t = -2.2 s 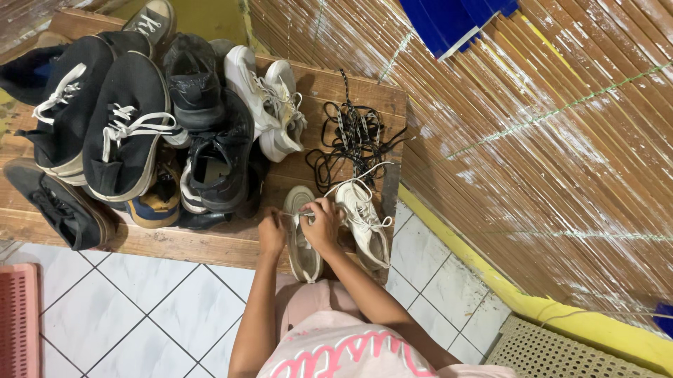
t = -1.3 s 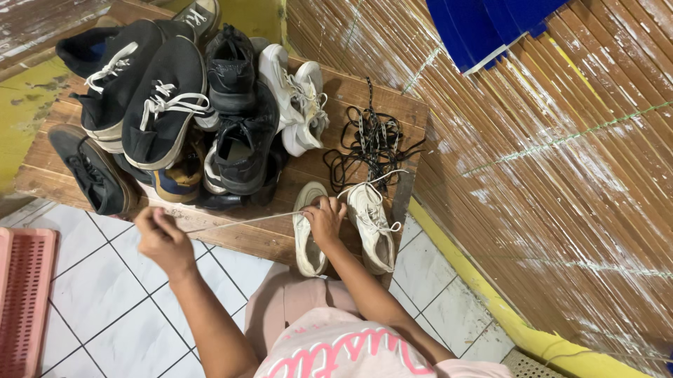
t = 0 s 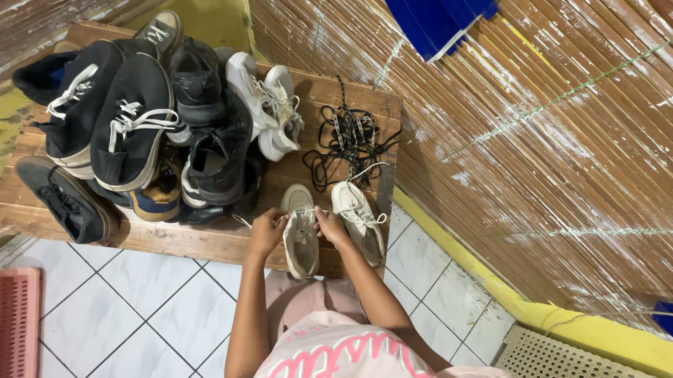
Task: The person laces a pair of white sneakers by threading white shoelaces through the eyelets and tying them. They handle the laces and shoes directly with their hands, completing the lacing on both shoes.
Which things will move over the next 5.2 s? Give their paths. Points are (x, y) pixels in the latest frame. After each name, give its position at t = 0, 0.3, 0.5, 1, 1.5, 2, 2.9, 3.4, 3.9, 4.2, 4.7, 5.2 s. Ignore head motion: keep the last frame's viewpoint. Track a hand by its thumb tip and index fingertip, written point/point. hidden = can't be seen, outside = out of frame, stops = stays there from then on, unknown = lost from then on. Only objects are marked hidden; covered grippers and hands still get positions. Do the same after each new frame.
off-white canvas sneaker: (300, 231) (299, 229) (299, 229) (299, 229) (299, 229) (299, 229) (297, 223) (315, 220) (310, 227) stops
white shoelace: (303, 212) (312, 210) (309, 207) (300, 208) (274, 208) (285, 203) (304, 206) (302, 195) (293, 200) stops
left hand: (286, 220)/(283, 214) (280, 203)/(285, 213) (275, 180)/(283, 187) (212, 159)/(217, 129) (184, 173)/(149, 152) (336, 205)/(330, 197) (318, 236)/(307, 230) (332, 233)/(333, 229) (300, 221)/(301, 216) (295, 221)/(297, 212) (297, 219)/(299, 212) (300, 215)/(295, 214)
right hand: (315, 208)/(314, 217) (350, 185)/(338, 188) (347, 169)/(333, 172) (335, 170)/(326, 174) (335, 175)/(330, 162) (333, 178)/(330, 160) (370, 160)/(360, 153) (335, 184)/(332, 180) (313, 217)/(314, 215) (312, 219)/(314, 216) (307, 218)/(310, 216) (310, 216)/(310, 210)

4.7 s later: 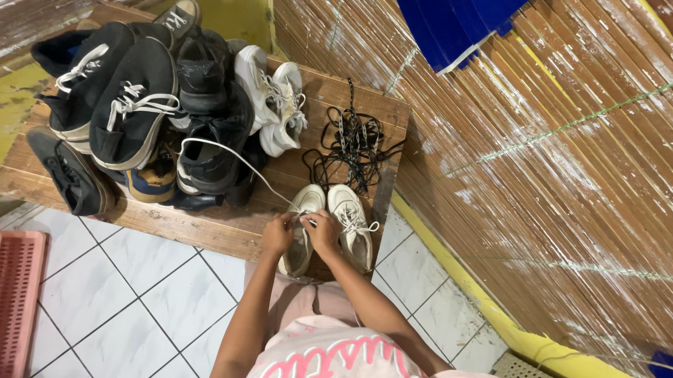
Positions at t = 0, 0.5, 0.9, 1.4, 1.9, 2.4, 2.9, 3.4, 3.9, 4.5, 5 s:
white shoelace: (291, 204) (292, 205) (286, 202) (279, 208) (269, 220) (260, 226) (270, 228) (266, 221) (240, 220) (262, 223) (242, 220)
left hand: (292, 220)/(295, 214) (297, 216)/(293, 215) (276, 212)/(274, 210) (263, 219)/(264, 218) (176, 236)/(175, 236) (96, 270)/(90, 272) (195, 224)/(169, 228) (252, 180)/(262, 189) (45, 221)/(76, 228) (251, 201)/(268, 208) (121, 185)/(142, 198)
right hand: (302, 220)/(304, 219) (304, 219)/(306, 214) (290, 218)/(290, 214) (284, 222)/(287, 217) (291, 222)/(292, 219) (288, 223)/(293, 219) (292, 213)/(297, 207) (296, 213)/(294, 214) (305, 203)/(301, 207) (268, 222)/(269, 218) (274, 217)/(272, 215)

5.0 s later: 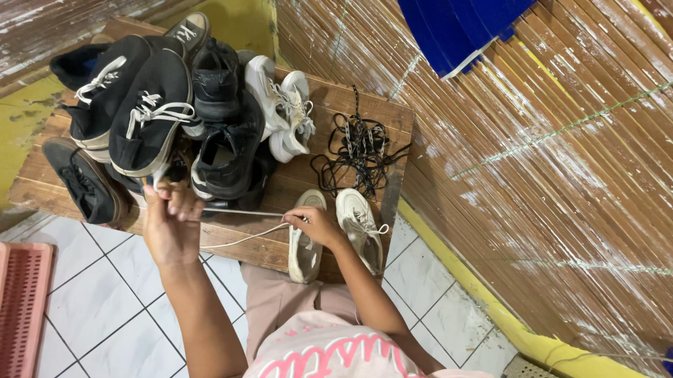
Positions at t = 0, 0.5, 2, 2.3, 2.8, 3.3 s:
white shoelace: (257, 222) (256, 225) (275, 224) (274, 224) (276, 223) (282, 226)
left hand: (144, 189)/(165, 201) (150, 180)/(172, 189) (311, 223)/(312, 222) (313, 226)/(314, 221) (311, 225)/(307, 210) (320, 225)/(321, 220)
right hand: (286, 219)/(283, 218) (306, 209)/(314, 193) (321, 231)/(317, 220) (319, 230)/(315, 220) (317, 221)/(318, 221) (355, 193)/(353, 192)

